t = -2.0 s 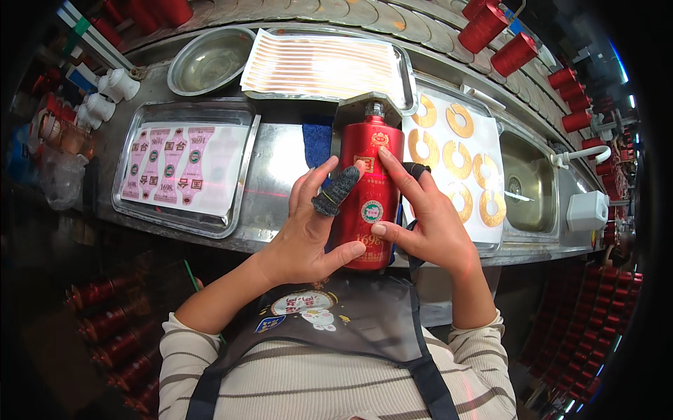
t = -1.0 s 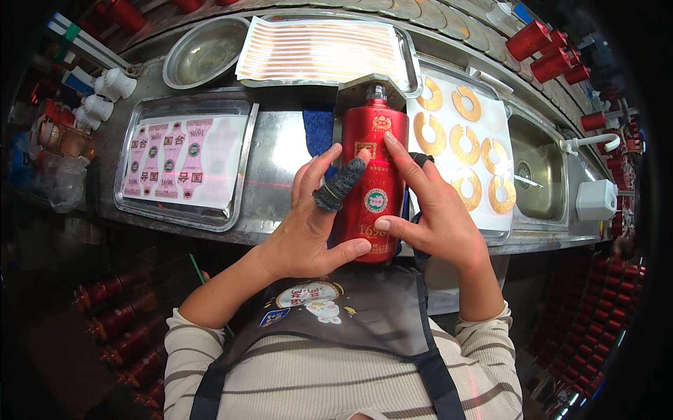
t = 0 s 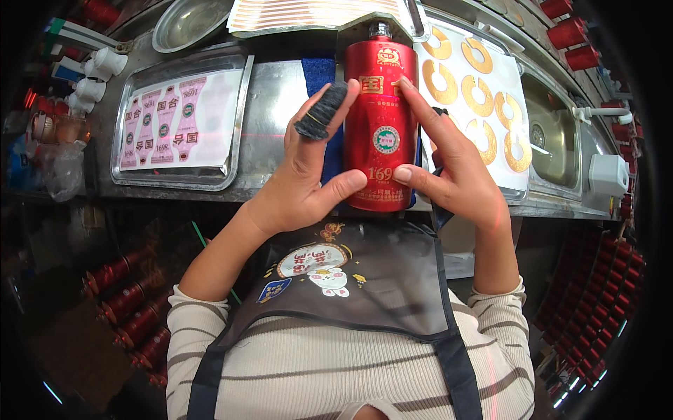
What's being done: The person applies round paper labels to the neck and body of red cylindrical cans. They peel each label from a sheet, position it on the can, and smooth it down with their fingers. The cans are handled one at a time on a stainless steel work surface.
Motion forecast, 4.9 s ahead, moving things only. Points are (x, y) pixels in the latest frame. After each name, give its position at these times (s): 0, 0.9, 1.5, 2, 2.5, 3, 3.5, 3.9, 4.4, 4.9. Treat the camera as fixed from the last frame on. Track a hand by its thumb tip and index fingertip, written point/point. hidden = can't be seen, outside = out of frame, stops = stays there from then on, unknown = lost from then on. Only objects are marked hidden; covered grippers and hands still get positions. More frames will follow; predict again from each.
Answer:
dark blue squeegee card: (436, 173) (467, 159) (482, 152) (418, 45) (439, 85) (449, 58) (387, 202) (402, 167) (438, 167) (345, 225)
right hand: (399, 177)/(407, 89) (410, 184)/(427, 100) (492, 115)/(472, 101) (412, 54)/(414, 31) (421, 71)/(438, 55) (425, 54)/(441, 39) (391, 216)/(382, 215) (403, 158)/(423, 145) (432, 151)/(446, 151) (364, 219)/(347, 214)

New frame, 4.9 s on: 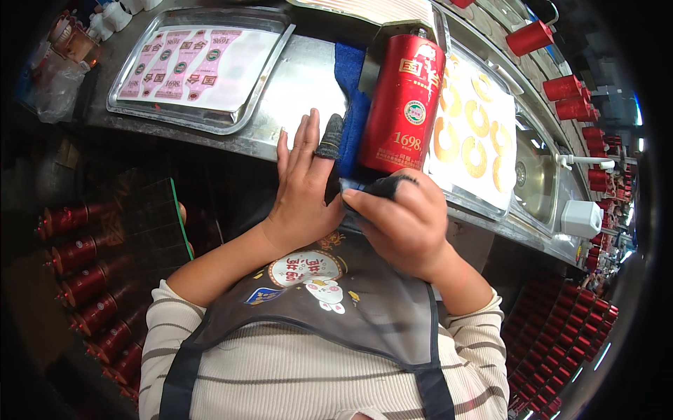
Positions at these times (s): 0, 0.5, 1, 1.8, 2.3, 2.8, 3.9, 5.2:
dark blue squeegee card: (357, 195) (360, 191) (391, 180) (427, 165) (459, 128) (463, 146) (501, 65) (433, 236)
thin gold strip label: hidden hidden hidden hidden hidden hidden (482, 22) (389, 178)
left hand: (347, 187)/(336, 142) (334, 192)/(330, 131) (364, 198)/(361, 114) (386, 171)/(384, 111) outside outside (517, 9)/outside (357, 161)/(345, 110)
right hand: (375, 196)/(367, 179) (371, 187)/(361, 172) (402, 161)/(398, 153) (426, 155)/(437, 155) (453, 114)/(461, 116) (466, 137)/(468, 126) (493, 25)/outside (419, 186)/(423, 193)

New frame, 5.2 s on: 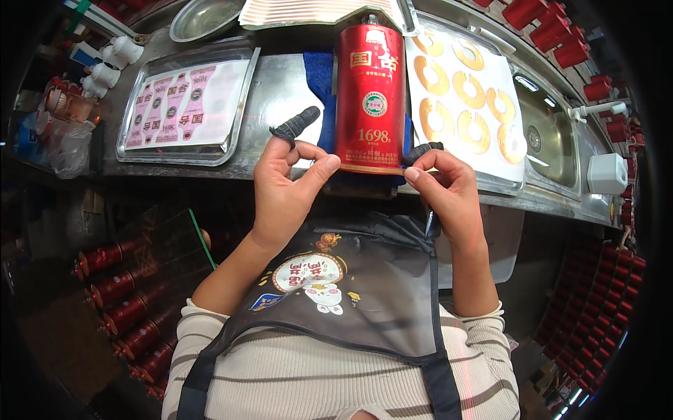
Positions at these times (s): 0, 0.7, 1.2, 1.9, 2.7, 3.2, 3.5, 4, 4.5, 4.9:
dark blue squeegee card: (430, 220) (423, 219) (422, 220) (422, 219) (421, 218) (424, 220) (419, 221) (416, 224) (424, 219) (430, 223)
left hand: (335, 159)/(314, 114) (333, 160)/(317, 118) (333, 160)/(318, 122) (332, 161)/(315, 117) (331, 160)/(316, 120) (342, 161)/(325, 117) (348, 160)/(329, 117) (350, 162)/(332, 119) (376, 193)/(348, 129) (379, 169)/(352, 129)
right hand: (406, 171)/(412, 177) (400, 168)/(407, 176) (399, 169)/(406, 174) (399, 167)/(406, 174) (398, 169)/(406, 174) (401, 161)/(407, 172) (392, 166)/(405, 176) (394, 164)/(406, 169) (402, 164)/(414, 166) (410, 163)/(420, 165)

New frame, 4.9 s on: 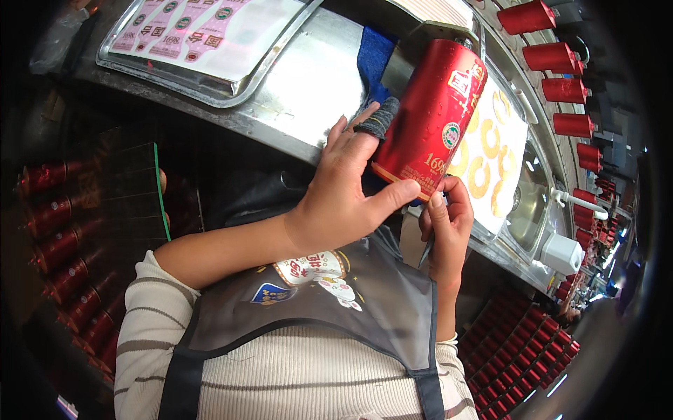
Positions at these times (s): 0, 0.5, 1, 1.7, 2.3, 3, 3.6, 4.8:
thin gold strip label: (396, 181) (407, 188) (412, 190) (412, 188) (400, 181) (402, 182) hidden (434, 197)
left hand: (410, 186)/(394, 132) (387, 158)/(383, 114) (399, 175)/(388, 123) (398, 176)/(385, 119) (382, 216)/(382, 185) (367, 214)/(355, 183) (405, 196)/(401, 181) (396, 197)/(388, 189)

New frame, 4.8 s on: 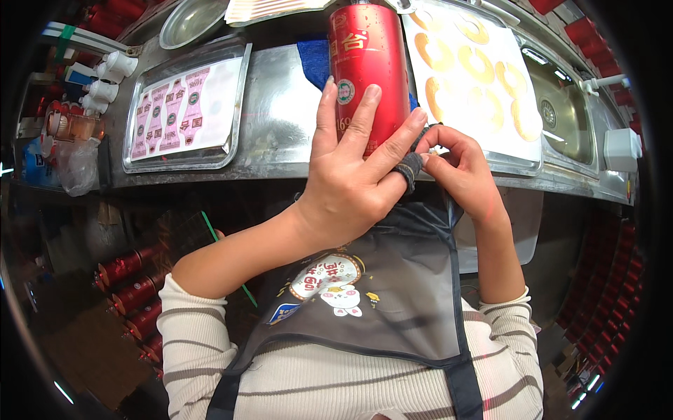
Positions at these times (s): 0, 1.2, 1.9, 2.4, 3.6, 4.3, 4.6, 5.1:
dark blue squeegee card: (451, 210) (452, 217) (452, 221) (450, 222) (439, 223) (420, 221) (429, 224) hidden
thin gold strip label: (429, 154) (407, 162) (392, 163) (377, 161) (373, 163) (360, 163) (396, 161) (381, 163)
left hand: (388, 173)/(372, 170) (384, 165)/(383, 136) (361, 182)/(367, 156) (360, 171)/(351, 125) (352, 185)/(338, 142) (357, 183)/(366, 163) (380, 163)/(386, 129) (346, 190)/(337, 160)
right hand: (416, 160)/(420, 157) (416, 162)/(420, 166) (419, 162)/(423, 168) (414, 163)/(417, 165) (405, 164)/(415, 159) (390, 158)/(412, 142) (409, 164)/(411, 141) (361, 165)/(399, 120)

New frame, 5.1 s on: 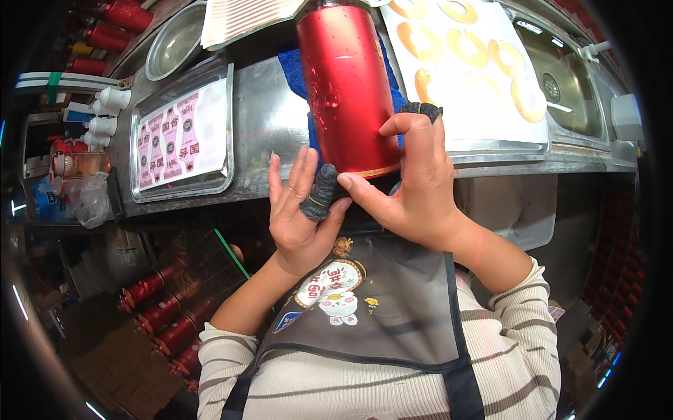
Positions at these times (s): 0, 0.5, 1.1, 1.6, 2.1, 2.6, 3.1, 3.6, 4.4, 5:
dark blue squeegee card: hidden hidden hidden hidden hidden (393, 229) (395, 225) (441, 218) hidden hidden
thin gold strip label: (370, 172) (375, 172) (372, 174) (372, 173) (374, 172) (360, 175) (343, 172) (365, 165) (364, 168) (379, 167)
left hand: (343, 199)/(329, 171) (340, 197)/(329, 169) (330, 205)/(324, 181) (332, 205)/(326, 179) (332, 201)/(332, 173) (337, 200)/(341, 172) (342, 193)/(353, 167) (367, 182)/(375, 152) (366, 177)/(311, 115) (319, 158)/(307, 108)
right hand: (350, 177)/(383, 125) (347, 174)/(383, 126) (349, 176)/(378, 127) (357, 170)/(375, 125) (356, 177)/(377, 130) (370, 165)/(380, 128) (379, 161)/(382, 127) (440, 164)/(432, 143) (413, 195)/(404, 178) (384, 207)/(361, 193)

